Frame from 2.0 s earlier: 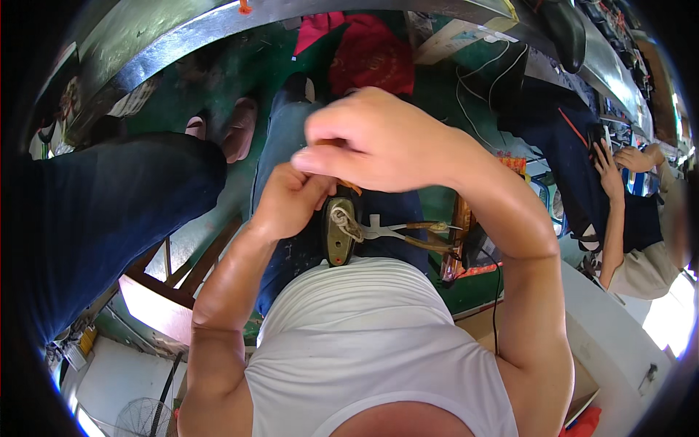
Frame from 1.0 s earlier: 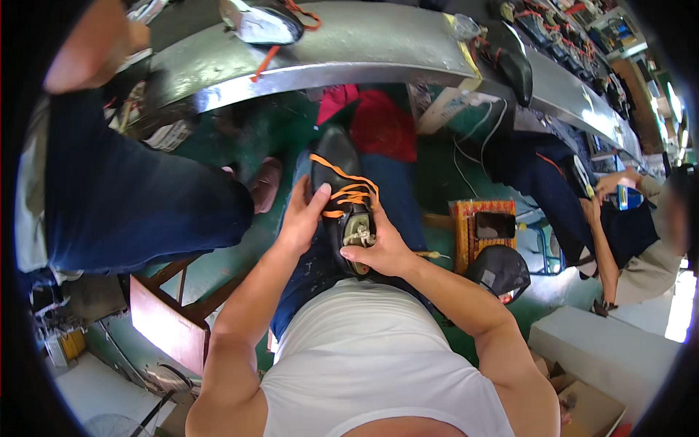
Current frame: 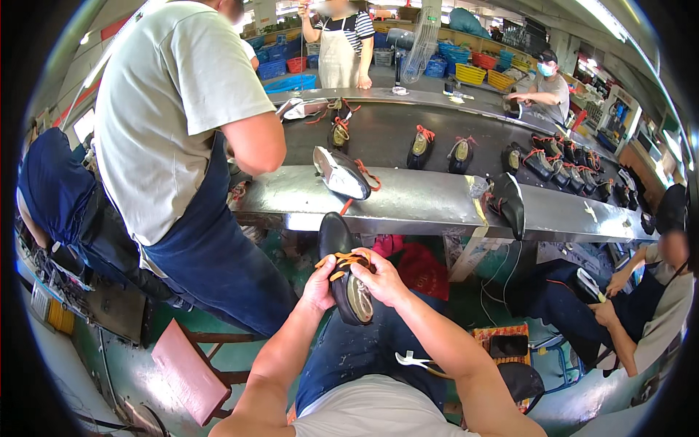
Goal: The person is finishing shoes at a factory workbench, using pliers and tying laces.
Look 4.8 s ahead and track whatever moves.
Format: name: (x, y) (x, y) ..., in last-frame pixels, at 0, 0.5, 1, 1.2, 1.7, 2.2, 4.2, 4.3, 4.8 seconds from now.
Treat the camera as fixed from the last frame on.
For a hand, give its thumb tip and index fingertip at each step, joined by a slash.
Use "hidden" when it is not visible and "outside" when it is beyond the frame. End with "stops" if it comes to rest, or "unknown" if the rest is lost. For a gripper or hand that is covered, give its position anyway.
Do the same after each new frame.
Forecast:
black shoe with orange laces: (344, 268) (349, 267) (361, 273) (367, 278) (397, 334) (392, 325) stops
left hand: (331, 255)/(345, 256) (326, 253)/(347, 253) (339, 260)/(357, 260) (348, 265)/(367, 265) (394, 319)/(377, 315) (378, 316)/(377, 331) (376, 323)/(378, 318) (374, 321)/(376, 322) (392, 313)/(398, 320)
right hand: (352, 267)/(354, 251) (376, 271)/(368, 256) (386, 284)/(379, 264) (388, 292)/(388, 270) (443, 296)/(436, 304) (438, 293)/(431, 303) (414, 325)/(415, 323) (420, 329)/(421, 326) (401, 325)/(401, 317)

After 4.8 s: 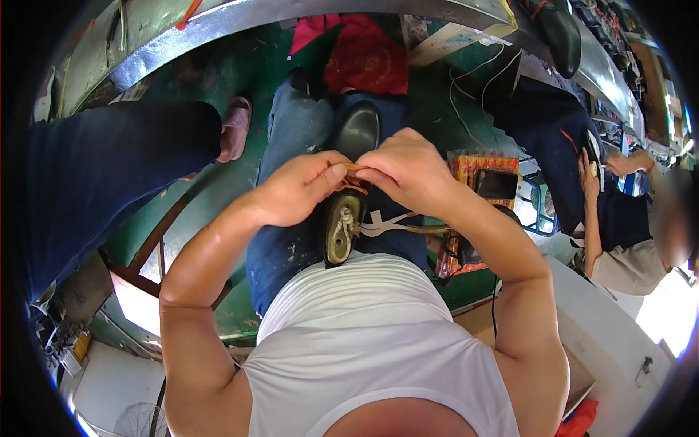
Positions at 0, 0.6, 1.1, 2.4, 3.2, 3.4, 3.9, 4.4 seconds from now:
black shoe with orange laces: (349, 184) (351, 182) (349, 185) (337, 79) outside hidden hidden hidden
black shoe with reddish-brown laces: (558, 35) (558, 35) (558, 35) (558, 35) (558, 35) (558, 35) (562, 31) (413, 69)
left hand: (345, 169)/(355, 171) (338, 190)/(354, 178) (342, 183)/(335, 176) (369, 175)/(300, 115) (344, 157)/(346, 140) (336, 150)/(339, 136) (340, 157)/(341, 146) (422, 163)/(356, 78)
right hand: (363, 186)/(362, 174) (360, 158)/(342, 150) (347, 183)/(345, 179) (349, 216)/(400, 73) outside unknown

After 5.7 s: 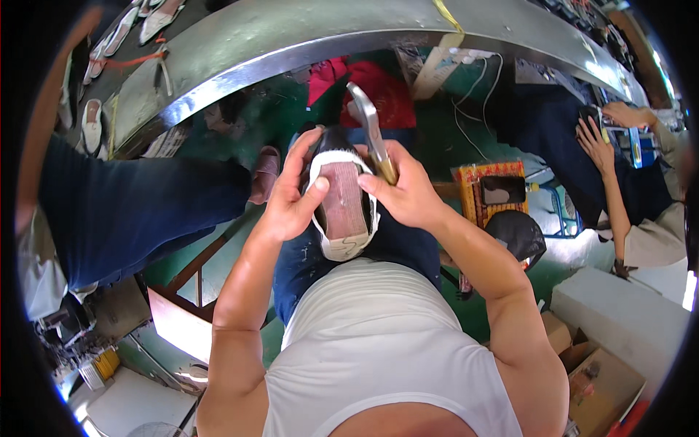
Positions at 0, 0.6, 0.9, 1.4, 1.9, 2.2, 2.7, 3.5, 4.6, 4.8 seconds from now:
black shoe with reddish-brown laces: (341, 197) (321, 204) (334, 207) (347, 199) (356, 213) (324, 195) (332, 203) (329, 200) (344, 218) (349, 251)
lasting pliers with brass-colored handles: (372, 137) (359, 199) (368, 214) (391, 125) (387, 188) (363, 182) (362, 198) (352, 172) (400, 159) (413, 218)
left hand: (330, 181)/(320, 135) (302, 180)/(294, 140) (324, 195)/(308, 145) (349, 198)/(341, 132) (356, 206)/(349, 141) (314, 185)/(300, 137) (312, 169)/(306, 140) (305, 165)/(303, 143) (341, 230)/(310, 176) (357, 279)/(354, 244)
right hand: (358, 180)/(364, 152) (362, 238)/(356, 227) (370, 229)/(354, 232) (398, 178)/(389, 165) (398, 226)/(399, 217) (368, 218)/(360, 211) (366, 223)/(357, 220) (353, 186)/(355, 174) (379, 209)/(387, 174) (365, 278)/(371, 216)

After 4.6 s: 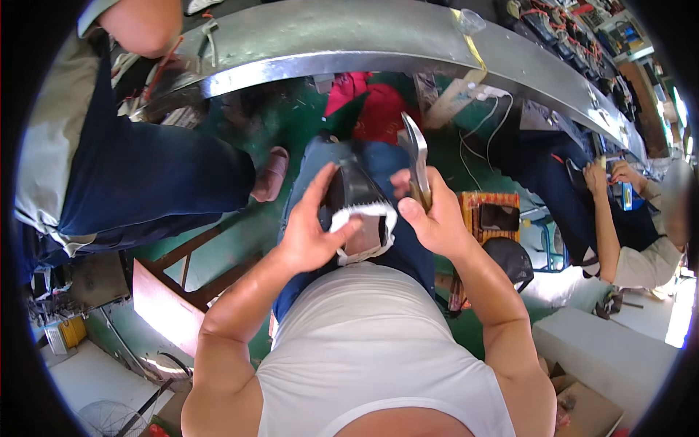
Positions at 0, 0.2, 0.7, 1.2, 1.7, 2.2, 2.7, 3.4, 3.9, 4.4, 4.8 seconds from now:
black shoe with reddish-brown laces: (358, 213) (364, 237) (374, 265) (373, 256) (382, 234) (392, 215) (368, 200) (380, 202) (374, 200) (382, 197) (383, 197)
lasting pliers with brass-colored handles: (417, 166) (425, 213) (441, 330) (405, 282) (419, 217) (434, 160) (404, 185) (394, 226) (383, 231) (399, 208) (405, 206)
left hand: (354, 222)/(333, 169) (364, 270)/(374, 227) (372, 308)/(382, 307) (364, 286)/(381, 268) (356, 233)/(359, 203) (339, 171)/(337, 157) (351, 182)/(348, 189) (362, 241)/(351, 196) (336, 192)/(345, 192) (356, 203)/(352, 184) (368, 213)/(377, 188)
right hand: (396, 204)/(405, 177) (378, 262)/(392, 205) (393, 327)/(418, 288) (390, 300)/(401, 249) (395, 252)/(407, 205) (408, 197)/(413, 165) (383, 204)/(382, 193) (421, 243)/(410, 212) (397, 250)/(396, 240) (413, 224)/(413, 197) (418, 224)/(421, 216)

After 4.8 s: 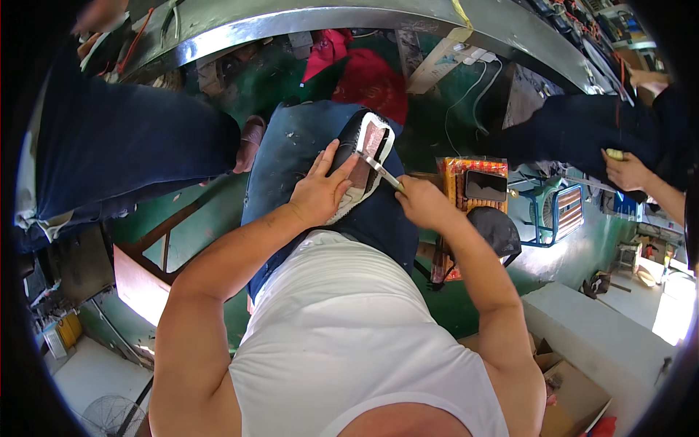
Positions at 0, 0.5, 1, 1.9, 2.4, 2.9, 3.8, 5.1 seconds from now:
black shoe with reddish-brown laces: (360, 164) (353, 170) (357, 168) (340, 173) (352, 174) (345, 172) (347, 174) (351, 174)
lasting pliers with brass-colored handles: (384, 174) (376, 150) (374, 188) (385, 200) (377, 176) (357, 188) (368, 141) (375, 226)
left hand: (344, 182)/(354, 155) (334, 189)/(314, 167) (337, 217)/(321, 162) (321, 167)/(320, 158) (327, 155)/(327, 157) (330, 148)/(339, 142) (350, 158)/(343, 150) (346, 178)/(338, 148)
right hand: (398, 193)/(402, 185) (379, 167)/(393, 170) (377, 209)/(385, 214) (390, 221)/(392, 214) (388, 200)/(397, 202) (358, 209)/(365, 209) (378, 157)/(382, 168) (382, 241)/(393, 230)

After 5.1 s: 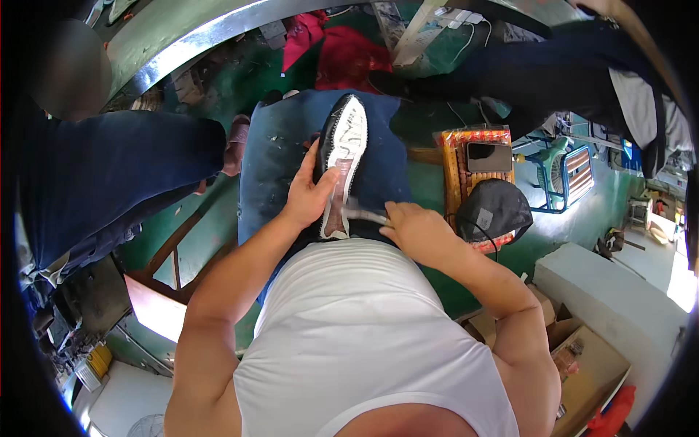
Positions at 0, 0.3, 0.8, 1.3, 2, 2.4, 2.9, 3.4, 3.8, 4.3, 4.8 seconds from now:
black shoe with reddish-brown laces: (341, 166) (338, 166) (340, 169) (339, 165) (323, 152) (321, 161) (310, 146) (304, 140) (308, 145) (309, 141) (316, 153)
lasting pliers with brass-colored handles: (374, 217) (369, 226) (351, 150) (377, 122) hidden hidden hidden hidden hidden hidden hidden
left hand: (336, 172)/(323, 140) (334, 171)/(320, 140) (334, 195)/(311, 155) (338, 212)/(307, 147) (288, 113)/(326, 121) (296, 126)/(327, 134) (253, 155)/(272, 152) (274, 132)/(279, 123) (302, 130)/(313, 147) (295, 137)/(299, 114) (263, 181)/(257, 198)
right hand: (383, 233)/(393, 219) (380, 240)/(387, 219) (365, 153)/(370, 160) (387, 138)/(388, 150) (371, 121)/(372, 98) (354, 163)/(349, 172) (306, 152)/(308, 156) (315, 216)/(297, 212) (322, 150)/(329, 150) (317, 135)/(305, 134) (397, 180)/(396, 182)

